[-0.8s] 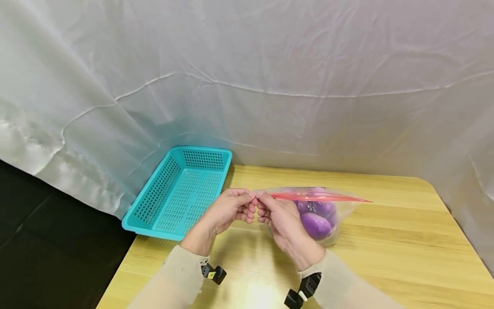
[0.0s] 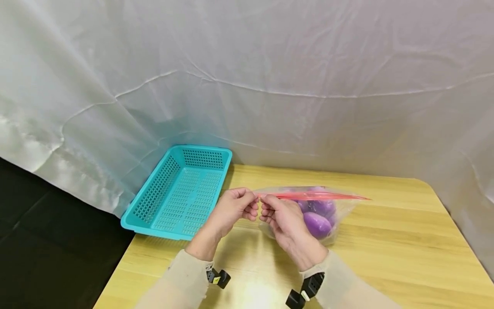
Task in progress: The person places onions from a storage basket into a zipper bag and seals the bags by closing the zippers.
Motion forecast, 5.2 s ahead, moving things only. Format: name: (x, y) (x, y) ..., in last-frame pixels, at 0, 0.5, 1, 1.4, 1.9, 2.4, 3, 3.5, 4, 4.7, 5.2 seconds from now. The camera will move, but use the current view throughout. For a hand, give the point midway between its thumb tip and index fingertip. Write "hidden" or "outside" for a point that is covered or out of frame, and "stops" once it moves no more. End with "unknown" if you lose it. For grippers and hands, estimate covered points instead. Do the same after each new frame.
right hand: (263, 199) (264, 196) (264, 198) (266, 198) (271, 197) (278, 197) (288, 196) (295, 196) (301, 196) (314, 196) (330, 195)

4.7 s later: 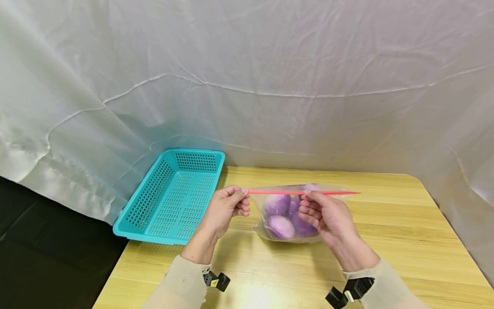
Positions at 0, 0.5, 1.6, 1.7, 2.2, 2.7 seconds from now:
clear zipper bag of purple onions: (295, 212) (294, 213) (295, 210) (295, 207) (296, 199) (295, 202)
left hand: (249, 194) (249, 193) (248, 190) (250, 185) (250, 202) (254, 229)
right hand: (306, 195) (322, 193) (352, 184) (352, 180) (347, 203) (337, 230)

